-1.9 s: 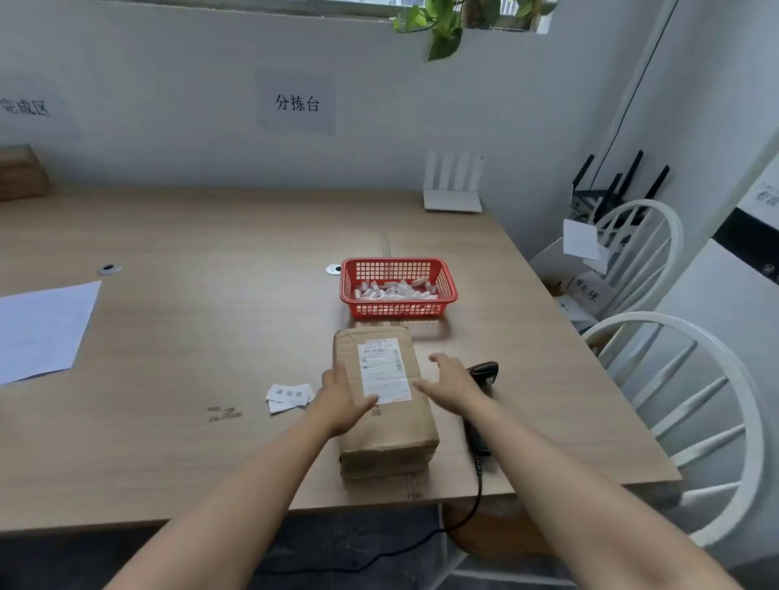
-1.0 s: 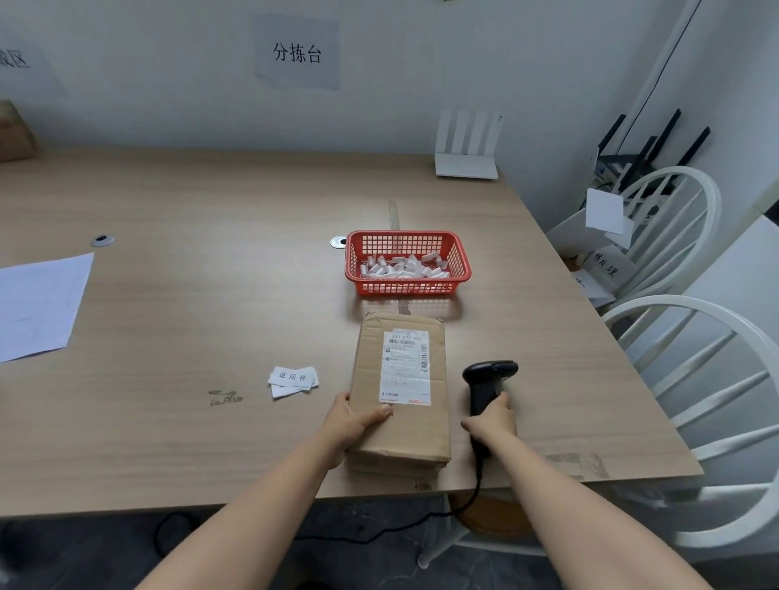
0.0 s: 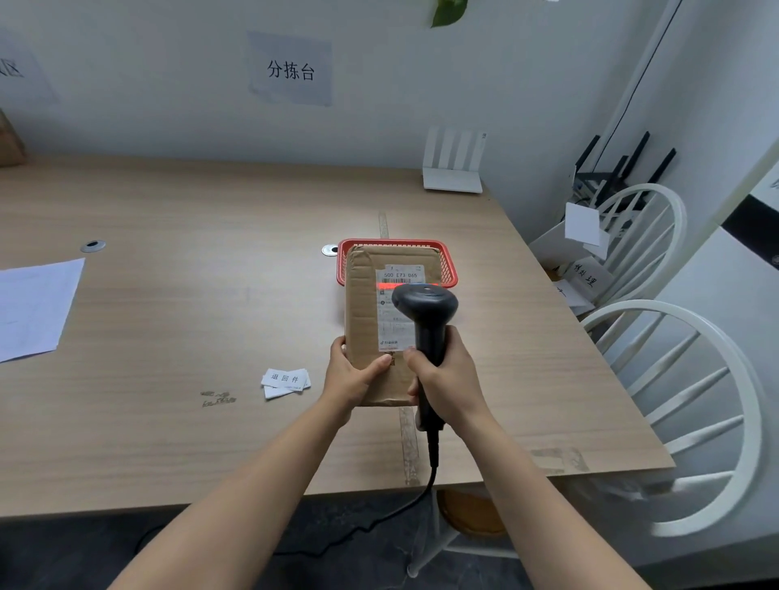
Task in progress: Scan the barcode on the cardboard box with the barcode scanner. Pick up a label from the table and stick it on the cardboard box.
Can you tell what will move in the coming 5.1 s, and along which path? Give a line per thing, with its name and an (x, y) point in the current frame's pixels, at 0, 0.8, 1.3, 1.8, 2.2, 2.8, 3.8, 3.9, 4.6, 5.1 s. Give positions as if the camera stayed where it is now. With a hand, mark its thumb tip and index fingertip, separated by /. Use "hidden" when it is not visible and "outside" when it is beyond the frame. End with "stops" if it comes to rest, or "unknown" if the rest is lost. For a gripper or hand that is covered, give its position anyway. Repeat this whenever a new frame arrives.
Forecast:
cardboard box: (389, 326) (390, 330) (400, 380) stops
black barcode scanner: (428, 341) (432, 341) (467, 365) (480, 393) stops
white label with printed characters: (285, 378) (285, 378) (285, 378) (285, 378) (285, 378) (279, 381) (308, 298) (310, 287) (326, 280) (336, 294)
left hand: (390, 356)/(358, 336) (389, 361)/(356, 341) (385, 392)/(353, 385) (368, 374)/(342, 375) (285, 404)/(278, 398) (272, 381)/(264, 370) (285, 305)/(284, 302) (289, 296)/(289, 294) (308, 278)/(308, 279) (339, 278)/(342, 278)
right hand: (404, 349)/(417, 335) (406, 346)/(422, 337) (444, 364)/(457, 358) (465, 401)/(495, 388) (472, 357)/(497, 359) (290, 385)/(294, 374) (307, 295)/(309, 293) (311, 286)/(312, 282) (320, 280)/(322, 277) (339, 277)/(333, 279)

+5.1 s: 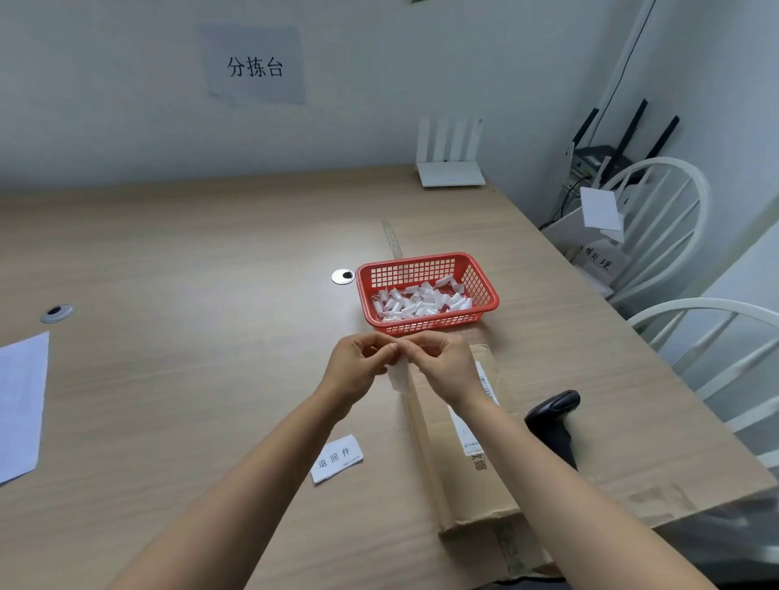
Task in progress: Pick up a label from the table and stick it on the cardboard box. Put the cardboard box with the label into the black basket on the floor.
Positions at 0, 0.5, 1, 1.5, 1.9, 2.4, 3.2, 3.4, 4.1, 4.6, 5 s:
cardboard box: (465, 440) (465, 440) (465, 440) (465, 440) (465, 440) (465, 440) (465, 440) (474, 433) (503, 426) outside outside
white label with printed characters: (399, 365) (500, 291) (499, 293) (481, 302) (464, 318) (455, 348) (452, 355) (454, 354) (507, 337) outside outside
white label backing paper: hidden (433, 305) (410, 276) hidden hidden hidden hidden hidden hidden hidden hidden
left hand: (398, 342)/(406, 346) (412, 314)/(421, 315) (409, 275)/(404, 278) (450, 307)/(458, 319) (452, 336)/(449, 333) (440, 346)/(438, 351) (412, 361)/(398, 358) (430, 382)/(408, 365) (497, 426)/(464, 343) outside/(763, 405) outside
right hand: (398, 342)/(391, 346) (526, 279)/(524, 285) (517, 283)/(512, 287) (474, 321)/(476, 313) (472, 336)/(476, 325) (474, 343)/(476, 349) (491, 366)/(493, 362) (485, 395)/(492, 363) (516, 420)/(550, 369) outside outside

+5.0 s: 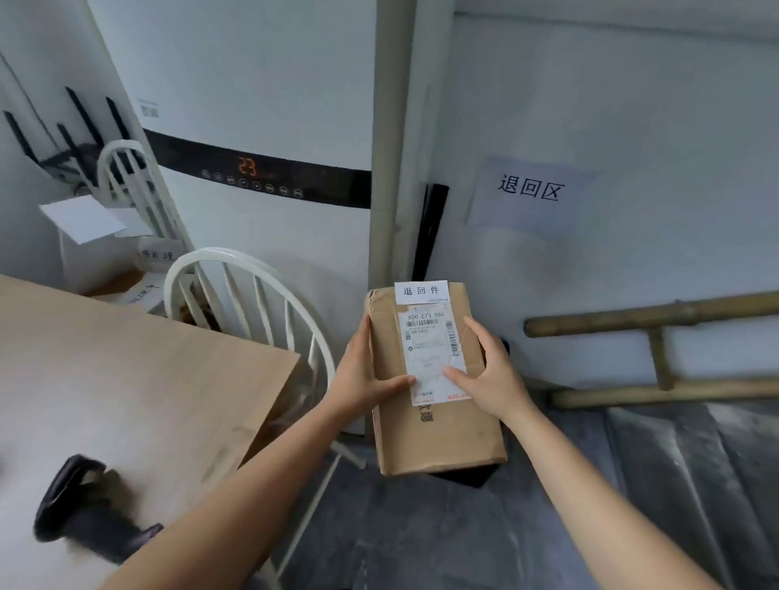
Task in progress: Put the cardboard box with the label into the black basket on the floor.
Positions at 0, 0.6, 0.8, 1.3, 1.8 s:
cardboard box: (435, 376) (480, 342) (476, 361) (456, 406) (451, 416)
white label with printed characters: (421, 292) (492, 288) (485, 318) (459, 372) (456, 390)
left hand: (419, 377)/(373, 307) (477, 338)/(452, 295) (476, 362)/(455, 325) (454, 406)/(445, 382) (456, 400)/(441, 377)
right hand: (443, 368)/(464, 315) (493, 335)/(515, 310) (487, 357)/(504, 338) (462, 398)/(475, 386) (467, 396)/(479, 385)

